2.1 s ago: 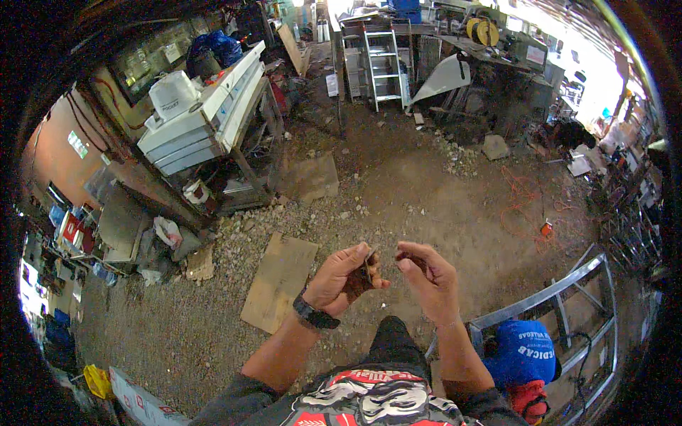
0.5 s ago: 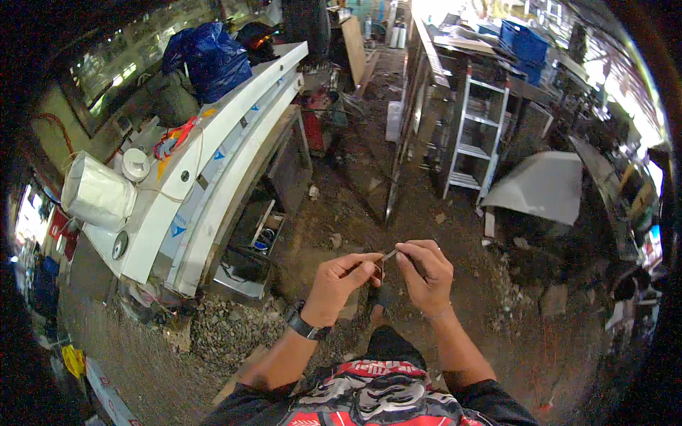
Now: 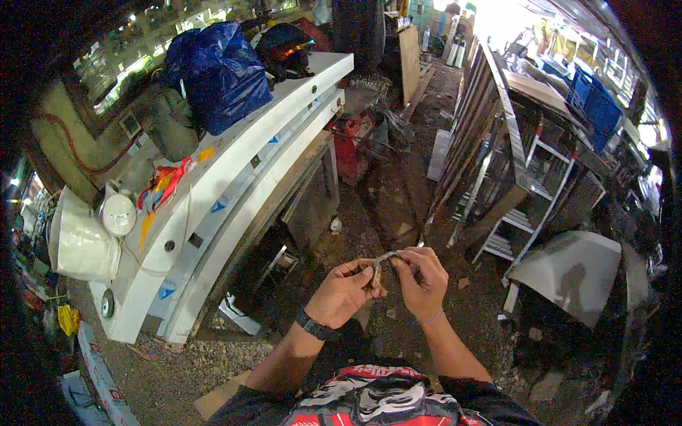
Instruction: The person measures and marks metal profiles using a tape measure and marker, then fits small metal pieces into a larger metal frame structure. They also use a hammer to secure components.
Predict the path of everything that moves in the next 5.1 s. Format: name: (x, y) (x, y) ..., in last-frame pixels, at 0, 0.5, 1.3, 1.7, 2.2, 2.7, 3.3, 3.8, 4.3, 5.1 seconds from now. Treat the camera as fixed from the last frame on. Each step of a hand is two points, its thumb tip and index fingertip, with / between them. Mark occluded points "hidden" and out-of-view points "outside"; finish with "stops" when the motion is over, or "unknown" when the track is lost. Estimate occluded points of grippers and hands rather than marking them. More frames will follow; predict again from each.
small bent metal bracket: (379, 261) (377, 139) (400, 85) (419, 70) (427, 54) (434, 44) (441, 37) (449, 37) (452, 35) (457, 33)
left hand: (365, 267)/(376, 266) (369, 142)/(377, 144) (395, 84)/(399, 86) (415, 69)/(419, 70) (425, 54)/(428, 54) (432, 44)/(435, 44) (439, 38)/(441, 38) (445, 36)/(447, 37) (450, 34)/(450, 35) (456, 32)/(457, 33)
right hand: (397, 261)/(401, 253) (411, 165)/(412, 162) (446, 121)/(445, 122) (459, 89)/(458, 91) (455, 95)/(455, 99) (456, 109)/(453, 114) (449, 47)/(448, 48) (451, 37)/(451, 38) (454, 35)/(453, 36) (460, 33)/(459, 33)

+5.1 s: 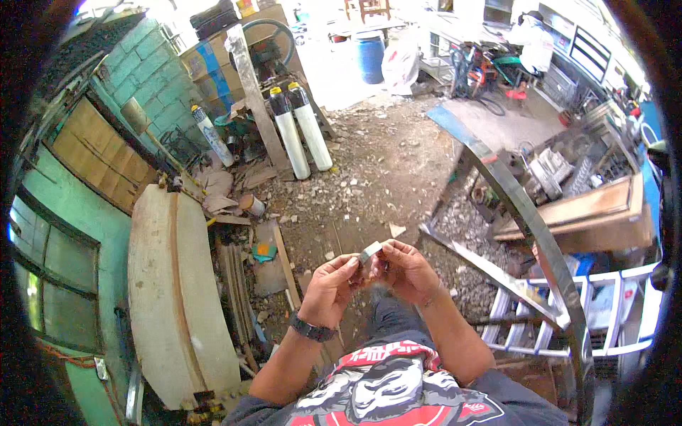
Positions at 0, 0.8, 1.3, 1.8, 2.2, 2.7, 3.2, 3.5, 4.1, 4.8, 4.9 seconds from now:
small bent metal bracket: (369, 252) (346, 64) (406, 38) (444, 21) (466, 19) (492, 24) (526, 34) (542, 41) (575, 62) stops
left hand: (349, 254)/(360, 250) (338, 72)/(344, 71) (399, 46)/(403, 46) (439, 26)/(440, 24) (463, 23)/(464, 21) (490, 27)/(490, 24) (524, 41)/(526, 39) (541, 44)/(542, 42) (563, 57)/(564, 60) stops
right hand: (386, 238)/(379, 246) (363, 58)/(359, 57) (413, 45)/(415, 43) (450, 29)/(449, 28) (471, 27)/(468, 27) (496, 30)/(494, 30) (529, 43)/(527, 46) (543, 45)/(544, 47) (577, 65)/(577, 66) stops

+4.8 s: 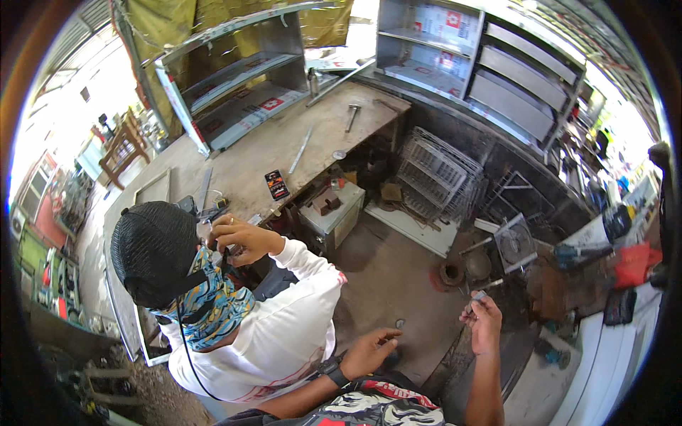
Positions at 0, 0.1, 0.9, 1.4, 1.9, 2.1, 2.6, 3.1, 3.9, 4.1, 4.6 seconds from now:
small bent metal bracket: (477, 296) (470, 268) (365, 161) (318, 153) (319, 146) (320, 147) (315, 143) (295, 141) stops
long flat metal strip: (300, 150) (300, 150) (300, 150) (300, 150) (300, 150) (300, 150) (300, 150) (307, 155) (313, 156) (318, 164) (317, 162)
left hand: (395, 344)/(397, 334) (397, 324)/(398, 315) (342, 227)/(341, 225) (328, 209)/(326, 211) (332, 199)/(330, 202) (330, 199)/(328, 202) (319, 196)/(314, 195) (323, 167)/(311, 163) (322, 165)/(310, 160) (322, 169)/(312, 162) (233, 217)/(229, 215)
right hand: (474, 302)/(472, 296) (466, 272)/(463, 268) (367, 165)/(367, 165) (322, 154)/(319, 152) (321, 154)/(325, 151) (321, 158)/(324, 152) (317, 150)/(318, 147) (305, 144)/(306, 141) (322, 141)/(318, 139) (329, 147)/(325, 145) (333, 147)/(328, 144)

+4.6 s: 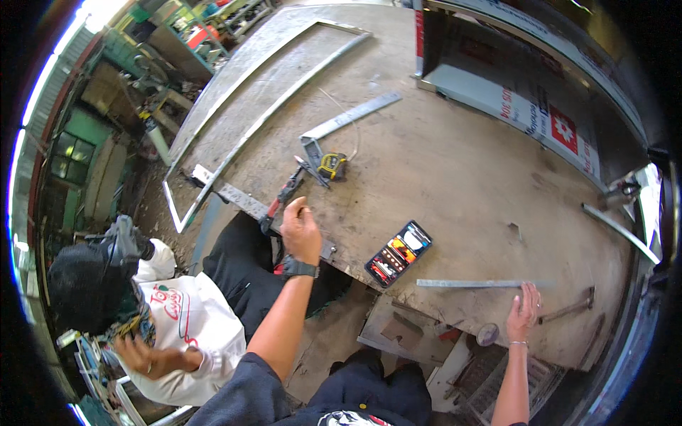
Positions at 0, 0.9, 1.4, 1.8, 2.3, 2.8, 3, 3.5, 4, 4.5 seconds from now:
yellow and black tape measure: (332, 165) (460, 347) (496, 344) (519, 312) (506, 290) (484, 290) (490, 292) stops
left hand: (312, 210)/(311, 201) (459, 364)/(483, 333) (506, 352)/(506, 336) (530, 323)/(527, 299) (507, 295)/(506, 281) (508, 290)/(513, 273) (528, 285)/(530, 276) (529, 283)/(527, 282) stops
right hand: (521, 300)/(527, 286) (472, 352)/(471, 341) (503, 349)/(504, 341) (530, 313)/(530, 306) (554, 305)/(553, 304) (550, 282)/(552, 283) (549, 282)/(551, 282) (597, 366)/(587, 368) outside (626, 355)/(627, 358)

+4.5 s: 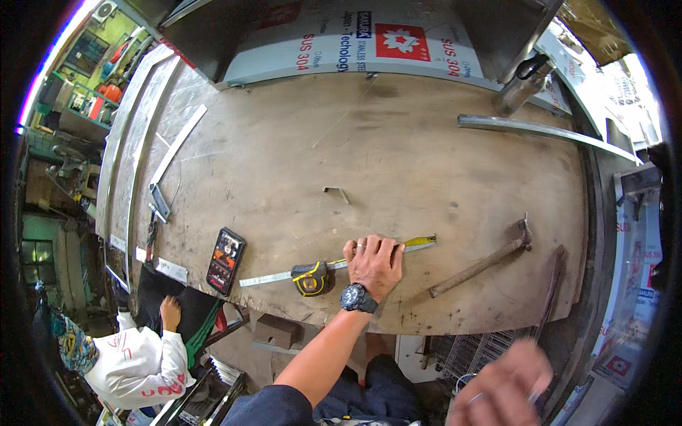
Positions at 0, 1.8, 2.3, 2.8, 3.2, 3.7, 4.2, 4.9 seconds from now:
white marker pen: hidden (400, 365) (393, 365) (436, 359) (458, 294) (466, 264) (447, 271) (450, 273)
right hand: (554, 385)/(549, 404) (391, 378)/(375, 350) (390, 376)/(383, 360) outside (450, 289)/(446, 260) (452, 251)/(443, 237) (430, 254)/(438, 255) (431, 256)/(438, 257)

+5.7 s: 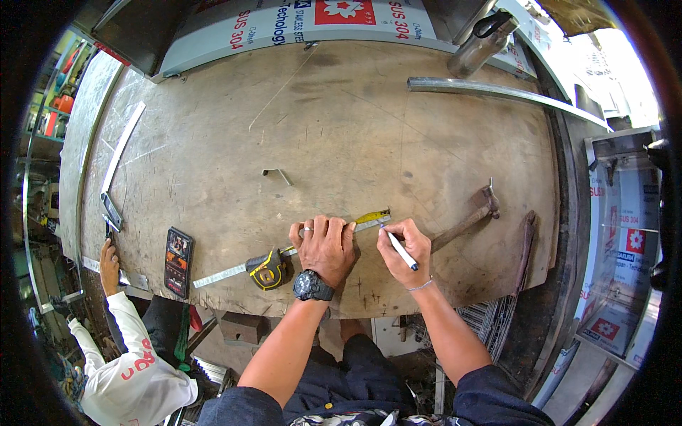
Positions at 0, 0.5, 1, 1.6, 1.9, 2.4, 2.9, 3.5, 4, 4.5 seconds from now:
white marker pen: (400, 248) (420, 244) (405, 225) (407, 221) (405, 222) (408, 223) (411, 222) (422, 219) (426, 217) (430, 221)
right hand: (381, 232)/(391, 234) (397, 225)/(402, 220) (392, 209)/(388, 202) (392, 206)/(390, 198) (391, 205)/(389, 199) (392, 207)/(390, 201) (393, 209)/(392, 199) (403, 202)/(401, 196) (405, 200)/(403, 193) (408, 207)/(415, 203)

